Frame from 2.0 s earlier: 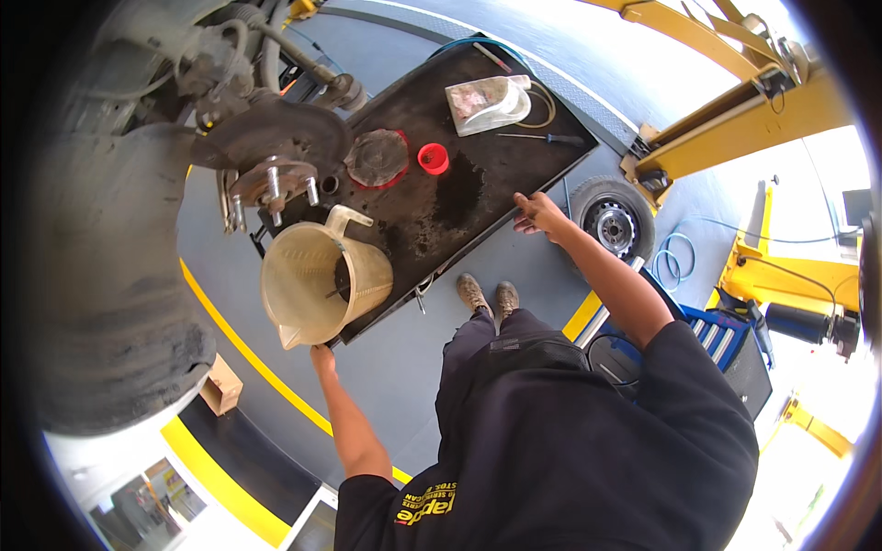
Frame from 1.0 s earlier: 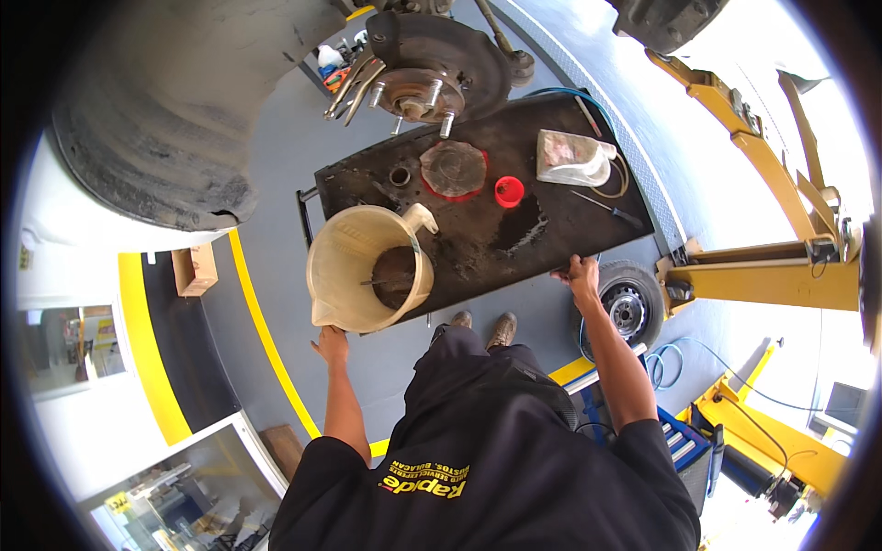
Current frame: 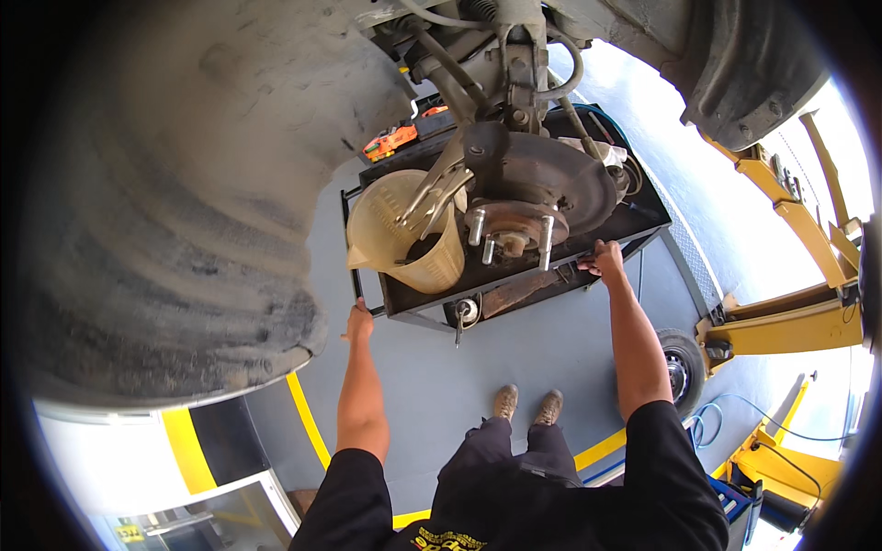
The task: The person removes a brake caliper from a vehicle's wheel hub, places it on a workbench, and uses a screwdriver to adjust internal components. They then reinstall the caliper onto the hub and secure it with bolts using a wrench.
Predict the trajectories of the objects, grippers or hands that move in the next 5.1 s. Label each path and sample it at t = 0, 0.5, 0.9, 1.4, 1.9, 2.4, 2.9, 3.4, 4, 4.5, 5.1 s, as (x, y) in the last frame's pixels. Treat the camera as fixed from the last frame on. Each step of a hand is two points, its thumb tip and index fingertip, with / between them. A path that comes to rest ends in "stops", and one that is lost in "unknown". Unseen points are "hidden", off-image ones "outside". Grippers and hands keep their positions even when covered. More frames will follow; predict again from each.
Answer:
wheel hub with dust shield: (521, 209) (521, 209) (521, 209) (522, 205) (530, 209) (530, 210) (530, 213) (535, 208) (517, 194) (520, 194) (523, 191)
metal locking pliers: (436, 193) (436, 193) (436, 193) (436, 193) (436, 193) (436, 193) (436, 193) (436, 193) (436, 193) (442, 198) (382, 154)
left hand: (358, 296)/(360, 306) (366, 334)/(364, 332) (384, 169)/(424, 142) (399, 118)/(443, 113) (415, 114)/(439, 113) (413, 116)/(426, 111) (414, 118)/(428, 110) (417, 119)/(430, 112) (333, 140)/(395, 115) (414, 185)/(415, 186) (363, 134)/(366, 130)
right hand: (593, 238)/(587, 249) (622, 204)/(608, 213) (614, 113)/(584, 122) (607, 117)/(585, 128) (605, 106)/(586, 119) (606, 105)/(586, 116) (597, 100)/(580, 114) (591, 93)/(577, 112) (595, 89)/(579, 110) (605, 92)/(585, 114) (602, 91)/(586, 117)

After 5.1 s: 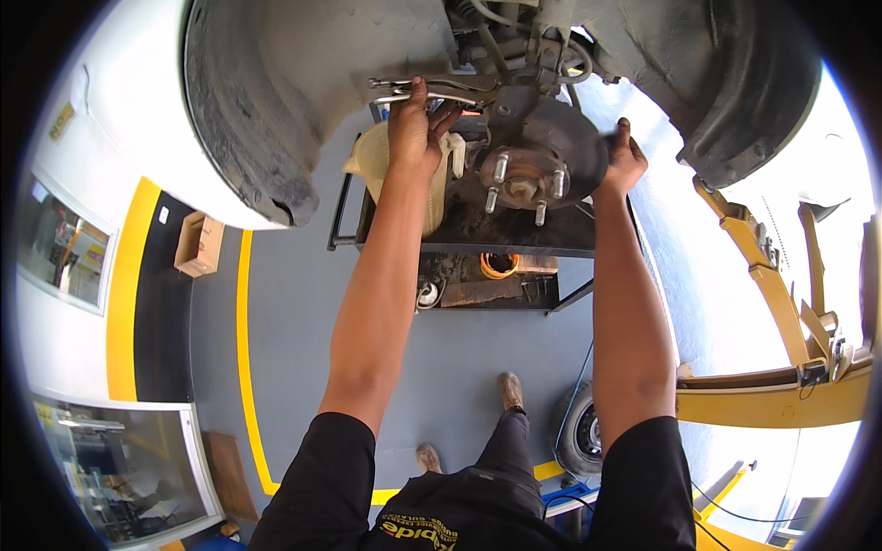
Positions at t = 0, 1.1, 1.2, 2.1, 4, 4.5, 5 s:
wheel hub with dust shield: (532, 165) (523, 150) (523, 150) (530, 157) (554, 182) (545, 184) (545, 185)
metal locking pliers: (430, 94) (455, 30) (463, 46) (459, 174) stops
left hand: (420, 76)/(421, 78) (464, 43)/(454, 34) (470, 56)/(462, 48) (482, 129)/(499, 126) (487, 141)/(484, 135) (490, 143)/(491, 136) (494, 145)/(493, 142)

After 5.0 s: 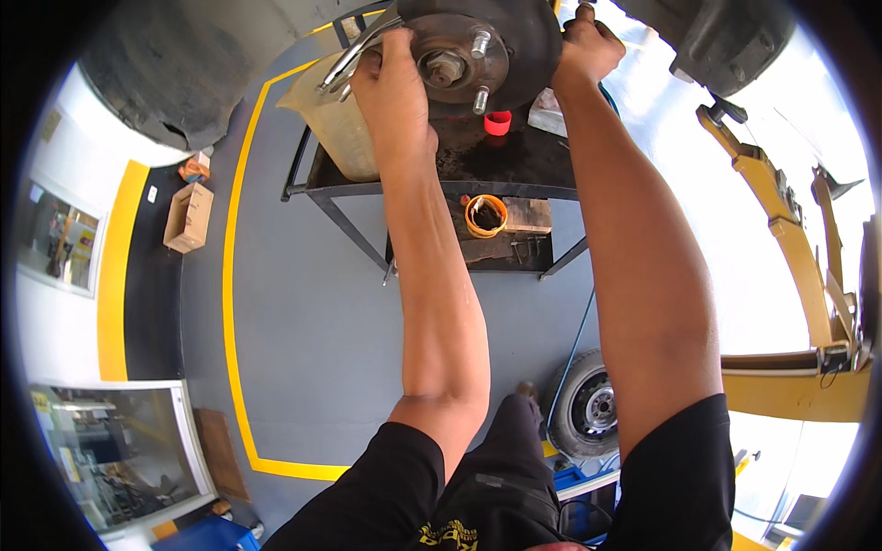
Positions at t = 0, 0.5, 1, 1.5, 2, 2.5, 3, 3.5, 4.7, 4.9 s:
wheel hub with dust shield: (458, 52) (469, 53) (476, 60) (485, 47) (502, 48) (487, 63) stops
metal locking pliers: (353, 58) (353, 58) (353, 58) (353, 58) (391, 43) hidden outside outside outside outside
left hand: (402, 30)/(411, 35) (409, 35)/(411, 39) (404, 34)/(387, 42) (430, 38)/(421, 41) (369, 82)/(387, 84) outside outside (549, 79)/(568, 48) (354, 412)/(348, 411) (370, 440)/(371, 441)
right hand: (586, 6)/(571, 28) (573, 2)/(566, 19) outside/(553, 9) outside/(537, 9) (580, 57)/(581, 66) (647, 358)/(654, 360) (574, 6)/outside outside (503, 4)/outside outside

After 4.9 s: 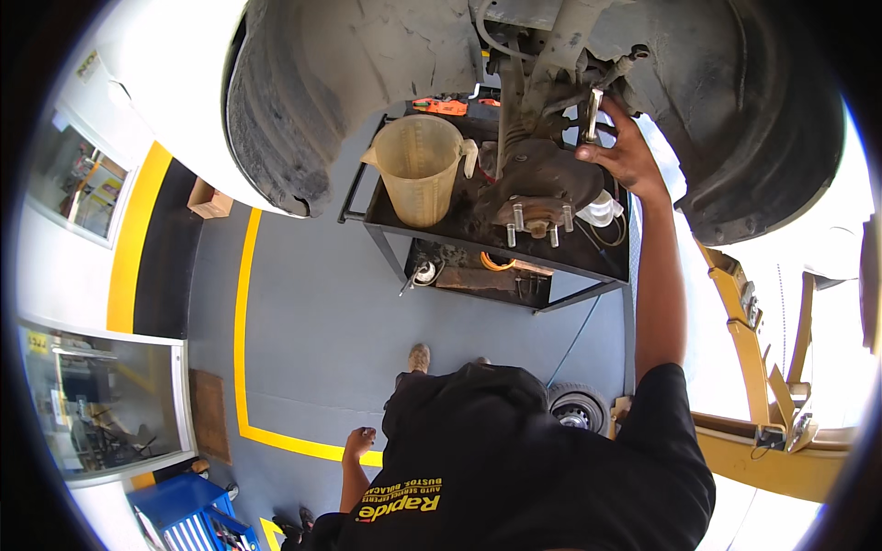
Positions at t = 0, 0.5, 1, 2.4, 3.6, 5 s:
metal locking pliers: (591, 117) (566, 121) (607, 100) (577, 134) (507, 130) (483, 139)
left hand: (374, 427)/(374, 428) (347, 387)/(350, 391) (326, 361)/(328, 366) (364, 375)/(366, 378) (438, 178)/(433, 154) (521, 178)/(543, 176)
right hand: (570, 155)/(586, 97) (553, 153)/(588, 112) (610, 117)/(626, 98) (578, 137)/(585, 89) (542, 135)/(559, 123) (511, 160)/(540, 186)

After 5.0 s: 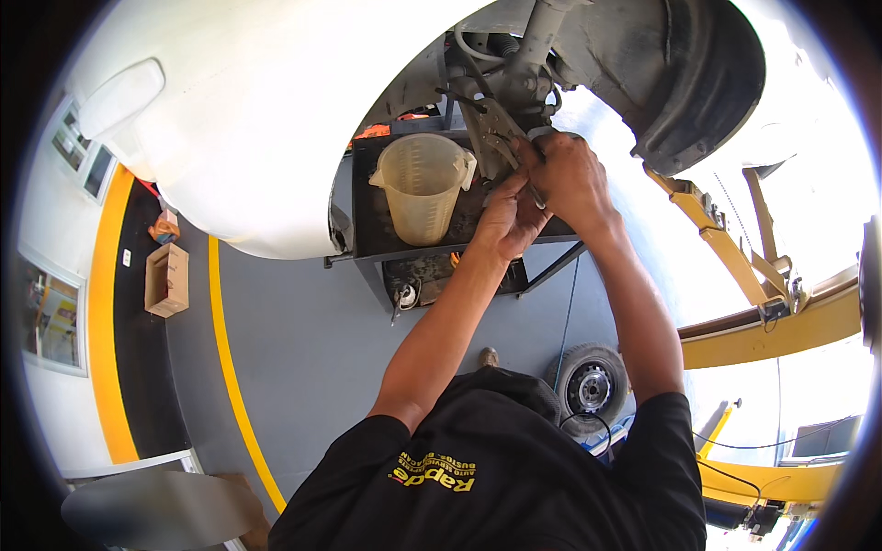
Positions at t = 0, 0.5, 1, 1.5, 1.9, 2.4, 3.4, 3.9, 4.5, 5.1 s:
metal locking pliers: (499, 135) (504, 137) (490, 139) (575, 137) (558, 148) (428, 119) (411, 71) (405, 70) (407, 66) (408, 53)
translucent plastic measuring jug: (422, 186) (422, 186) (422, 186) (432, 185) (433, 186) (446, 175) stops
left hand: (527, 164)/(539, 159) (538, 164)/(534, 188) (464, 165)/(483, 170) (435, 212)/(438, 204) (435, 200)/(429, 190) (439, 133)/(436, 113) (407, 49)/(408, 59) (427, 72)/(395, 70) (420, 69)/(392, 77) (415, 65)/(387, 71)
right hand: (522, 149)/(545, 166) (532, 144)/(549, 155) (524, 135)/(530, 136) (616, 162)/(611, 170) (601, 181)/(585, 193) (431, 134)/(398, 135) (409, 72)/(378, 75) (401, 83)/(379, 72) (385, 92)/(387, 75) (349, 95)/(363, 94)

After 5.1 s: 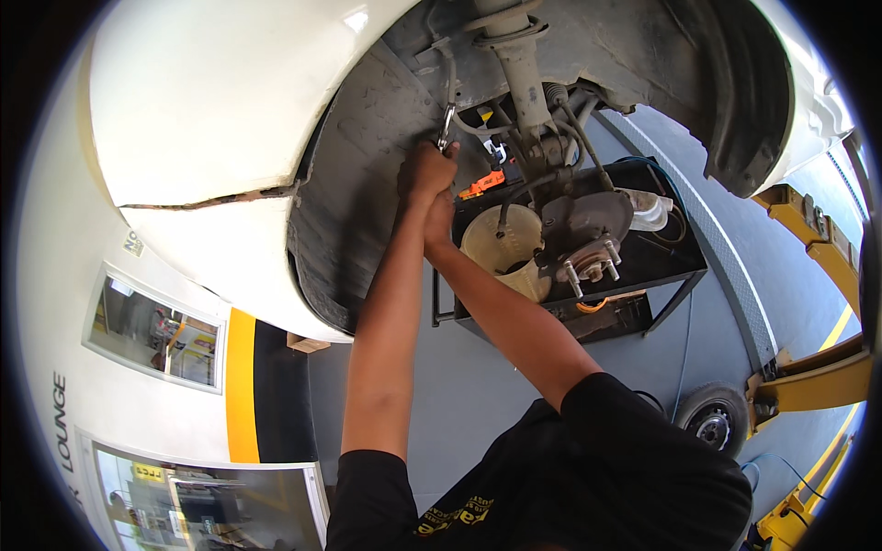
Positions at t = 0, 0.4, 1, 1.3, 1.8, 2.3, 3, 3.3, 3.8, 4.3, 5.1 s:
metal locking pliers: (445, 135) (450, 131) (446, 163) stops
black rubber brake hose: (524, 187) (524, 187) (512, 208) (582, 145) (552, 136) (577, 146) (579, 146) (572, 140) (565, 131) (575, 124) hidden
left hand: (454, 146)/(435, 155) (456, 140)/(437, 154) (442, 169)/(417, 165) (478, 273)/(476, 264) (478, 308)/(478, 302) (479, 255)/(478, 240) (581, 163)/(572, 153) (581, 162)/(573, 152) (573, 145)/(565, 136) (570, 138)/(555, 118) (478, 458)/(478, 461)
right hand: (405, 189)/(422, 181) (417, 182)/(426, 178) (512, 206)/(514, 195) (520, 197)/(528, 190) (540, 117)/(550, 114) (599, 123)/(583, 120) (576, 137)/(566, 140) (571, 134)/(570, 135) (567, 130)/(564, 126) (582, 135)/(578, 120) (693, 417)/(693, 417)

